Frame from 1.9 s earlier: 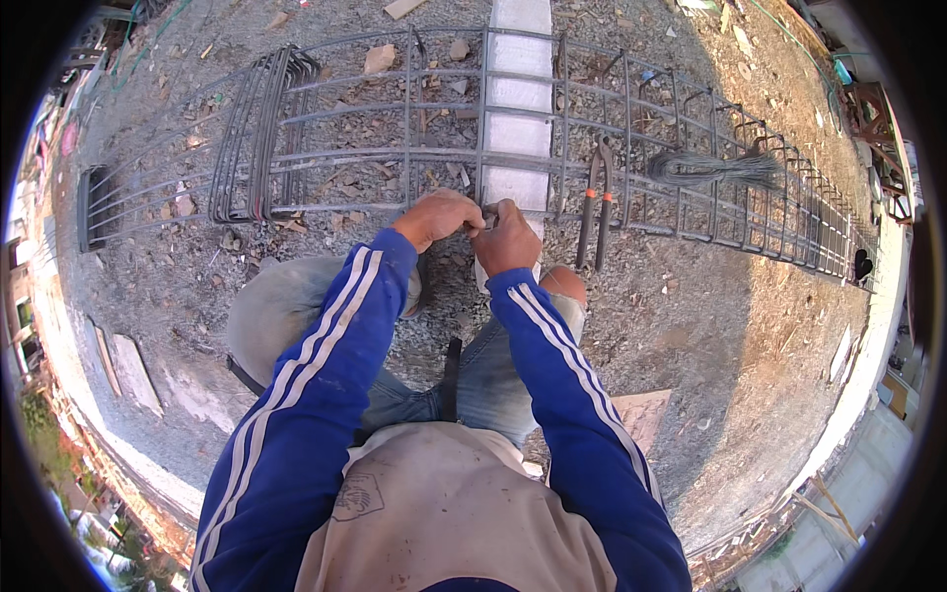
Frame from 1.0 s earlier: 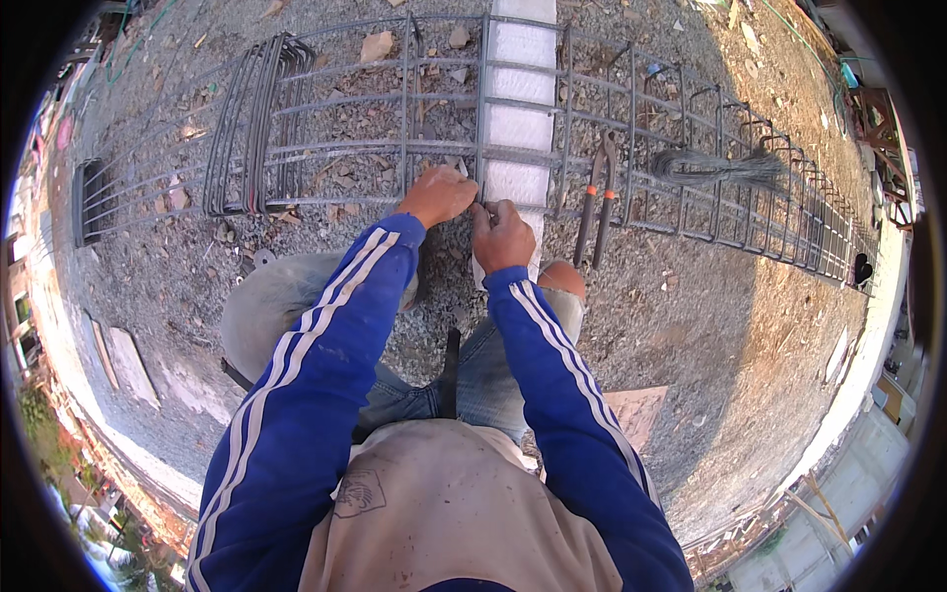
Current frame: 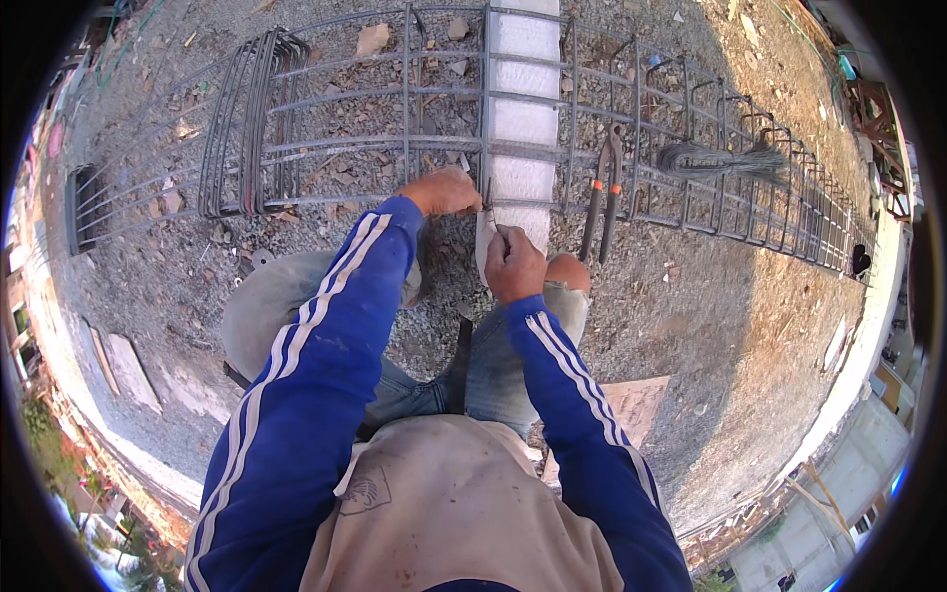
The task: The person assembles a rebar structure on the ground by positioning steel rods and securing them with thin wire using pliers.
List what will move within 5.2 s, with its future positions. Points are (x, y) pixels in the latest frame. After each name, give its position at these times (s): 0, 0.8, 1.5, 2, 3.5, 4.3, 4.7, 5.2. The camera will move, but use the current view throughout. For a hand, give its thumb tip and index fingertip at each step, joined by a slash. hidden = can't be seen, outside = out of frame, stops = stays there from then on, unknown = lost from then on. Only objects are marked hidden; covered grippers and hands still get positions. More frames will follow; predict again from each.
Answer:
pliers with orange and black handles: (607, 186) (607, 186) (602, 178) (540, 261) (488, 283) (475, 274) (472, 270) (488, 275)
piece of thin tie wire: (496, 226) (482, 219) (499, 254) (502, 259) hidden hidden hidden hidden
left hand: (477, 211)/(464, 211) (487, 205)/(463, 204) (481, 177)/(456, 176) (458, 209)/(486, 234) (506, 238)/(474, 252) (495, 216)/(459, 203) (490, 216)/(474, 196) (500, 214)/(487, 207)
right hand: (494, 231)/(498, 234) (475, 221)/(478, 226) (554, 210)/(586, 191) (528, 291)/(517, 285) (485, 304)/(473, 315) (485, 261)/(553, 247) (486, 261)/(556, 245) (475, 299)/(477, 292)

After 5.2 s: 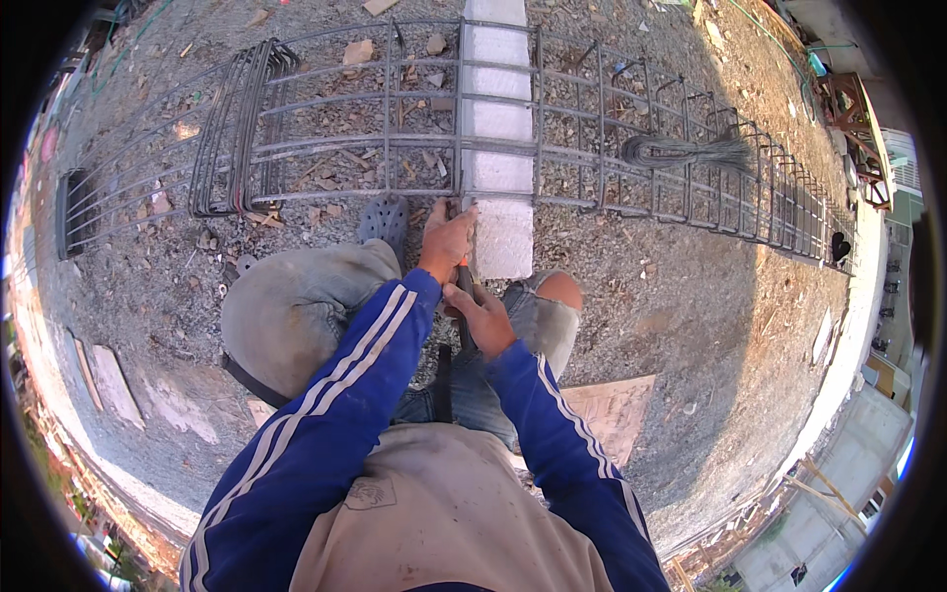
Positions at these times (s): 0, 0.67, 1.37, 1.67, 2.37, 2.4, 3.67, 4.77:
pliers with orange and black handles: (465, 266) (479, 265) (499, 237) (511, 243) (514, 223) (511, 233) (490, 268) (531, 264)
piece of thin tie wire: hidden (488, 331) (595, 395) (569, 388) hidden hidden (466, 255) (466, 255)
left hand: (475, 209)/(462, 204) (482, 209)/(486, 223) (483, 190)/(495, 211) (498, 198)/(508, 218) (428, 209)/(438, 211) (428, 205)/(436, 206) (472, 183)/(467, 184) (467, 179)/(470, 183)
right hand: (453, 288)/(455, 284) (483, 281)/(466, 294) (504, 281)/(525, 277) (507, 286)/(532, 268) (554, 257)/(555, 219) (544, 274)/(552, 236) (495, 315)/(493, 282) (518, 296)/(532, 274)

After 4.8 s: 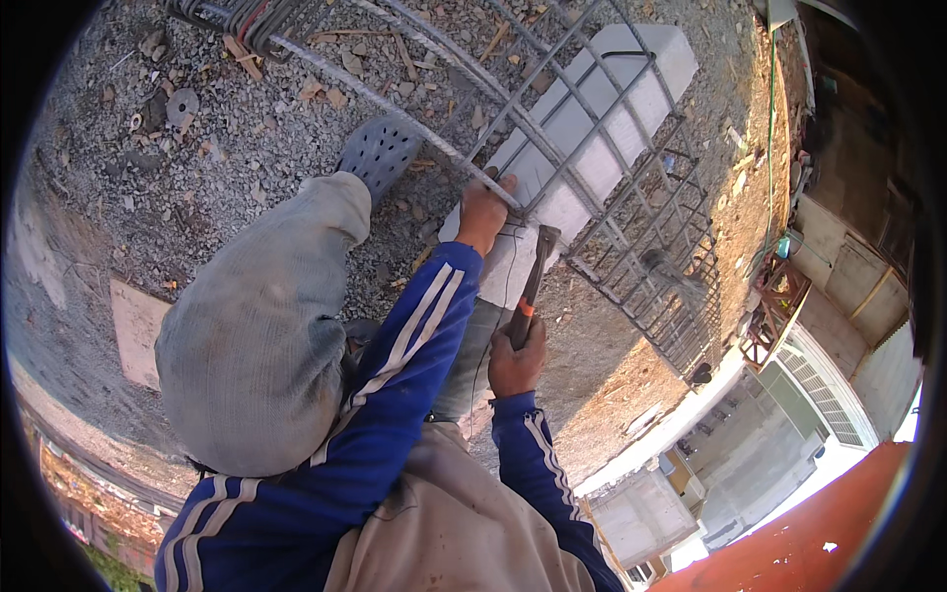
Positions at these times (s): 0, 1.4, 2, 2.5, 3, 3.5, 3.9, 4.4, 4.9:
pliers with orange and black handles: (527, 303) (582, 237) (578, 262) (517, 295) (506, 296) (453, 275) (432, 258) (426, 254) (432, 267)
piece of thin tie wire: (507, 289) (507, 289) (507, 289) (461, 356) (459, 356) hidden hidden hidden hidden
left hand: (513, 175)/(501, 171) (511, 206)/(522, 199) (509, 202)/(516, 192) (503, 173)/(501, 170) (505, 181)/(507, 172) (501, 177)/(504, 173) (489, 174)/(492, 180) (613, 128)/(613, 74) (608, 132)/(614, 77)
right hand: (500, 326)/(520, 311) (596, 278)/(608, 219) (590, 296)/(586, 271) (503, 326)/(513, 295) (491, 330)/(508, 295) (430, 295)/(451, 288) (412, 265)/(425, 259) (409, 263)/(416, 267) (410, 290)/(397, 279)

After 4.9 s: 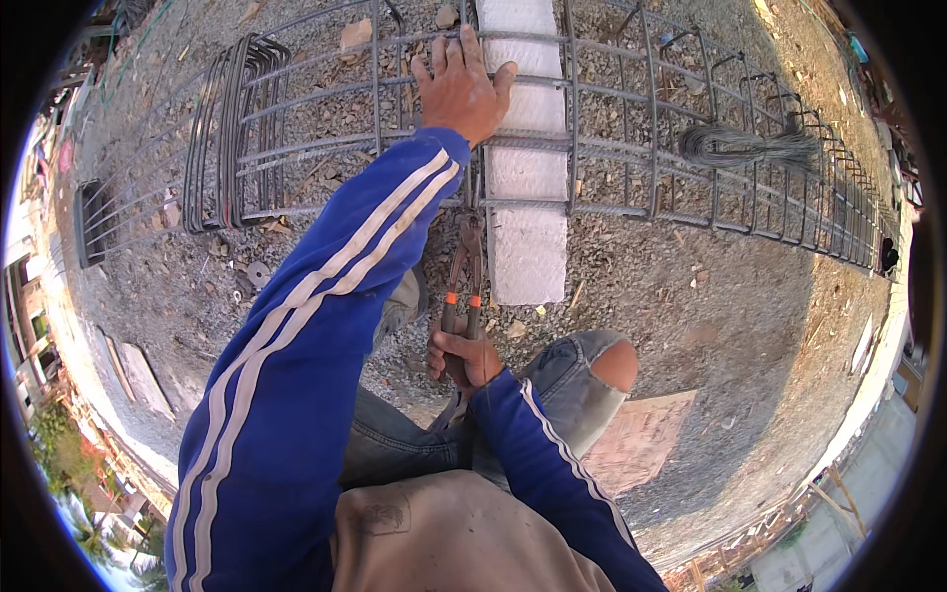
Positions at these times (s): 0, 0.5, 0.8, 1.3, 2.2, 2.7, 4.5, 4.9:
pliers with orange and black handles: (463, 299) (473, 300) (472, 298) (470, 292) (478, 300) (486, 280) (637, 240) (714, 212)
long white block: (528, 126) (528, 126) (528, 126) (528, 126) (528, 126) (528, 126) (528, 126) (507, 104)
left hand: (512, 70)/(464, 30) (509, 71)/(456, 33) (511, 73)/(456, 34) (520, 72)/(464, 34) (504, 275)/(500, 285) (502, 248)/(505, 268) outside outside
right hand: (446, 328)/(438, 323) (444, 359)/(446, 344) (447, 335)/(473, 325) (453, 319)/(469, 309) (521, 340)/(484, 343) (470, 333)/(483, 325) (614, 270)/(609, 288) (700, 214)/(708, 213)

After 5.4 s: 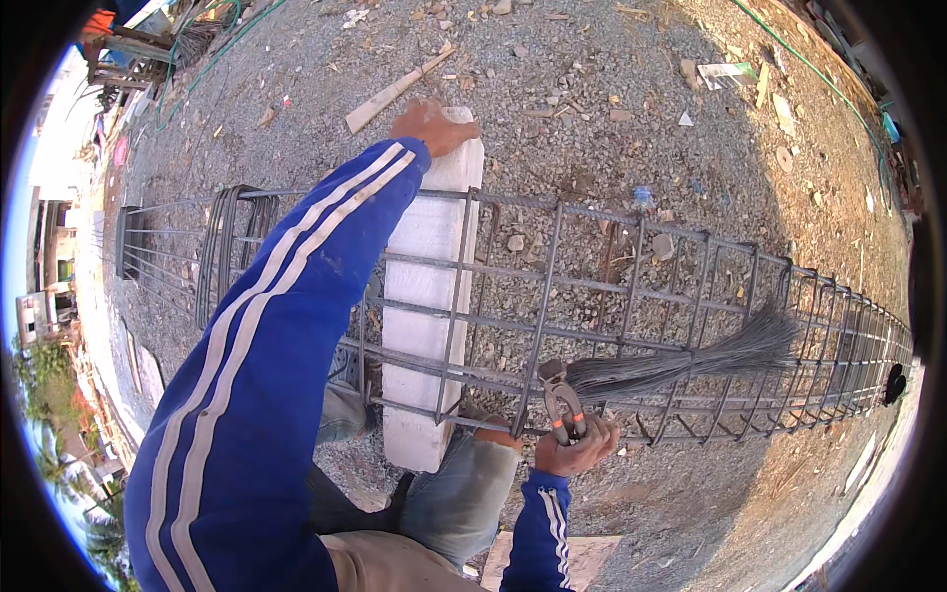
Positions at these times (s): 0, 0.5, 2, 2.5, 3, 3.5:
pliers with orange and black handles: (565, 411) (548, 390) (599, 390) (606, 376) (605, 365) (600, 366)
long white block: (429, 281) (423, 280) (468, 290) (468, 290) (463, 283) (426, 328)
left hand: (477, 133)/(435, 103) (471, 125)/(432, 98) (410, 185)/(415, 177) (336, 278)/(348, 270) (421, 397)/(446, 408) (371, 404)/(372, 418)
right hand: (578, 419)/(588, 419) (571, 417)/(584, 412) (594, 410)/(606, 412) (595, 404)/(616, 404) (595, 401)/(618, 402) (588, 397)/(614, 399)

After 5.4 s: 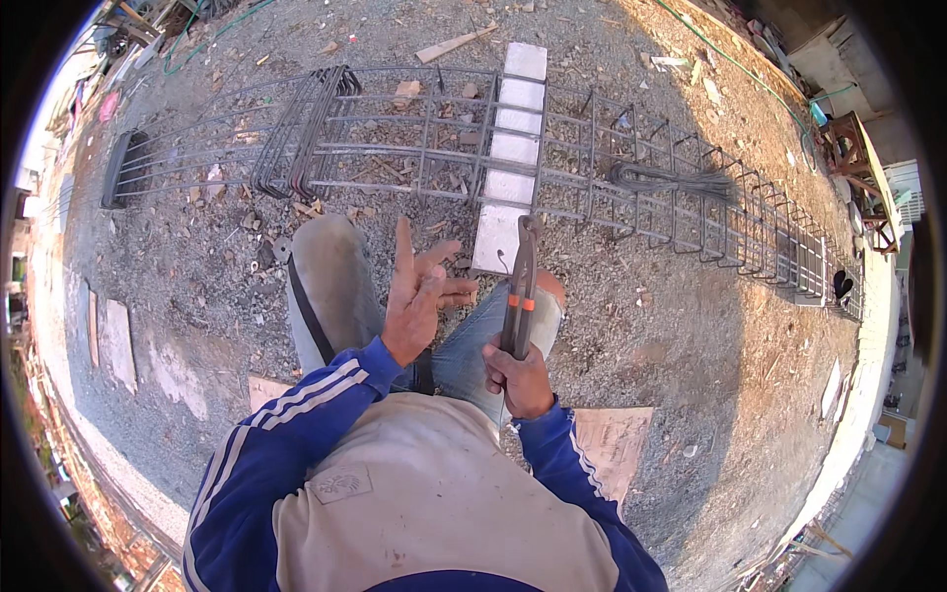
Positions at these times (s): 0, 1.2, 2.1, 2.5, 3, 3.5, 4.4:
pliers with orange and black handles: (521, 300) (426, 233) (520, 201) stops
piece of thin tie wire: (503, 263) (399, 274) (339, 259) (332, 250) (345, 243) (325, 269) hidden
left hand: (438, 269)/(419, 230) (396, 272)/(412, 262) (342, 258)/(353, 261) (322, 234)/(332, 237) (345, 241)/(354, 245) (330, 267)/(336, 271) (427, 191)/(417, 188)
right hand: (487, 350)/(492, 353) (402, 281)/(421, 282) (456, 319)/(469, 304) (603, 353)/(606, 347) (722, 348)/(713, 347) (705, 174)/(710, 177) (523, 325)/(514, 321)

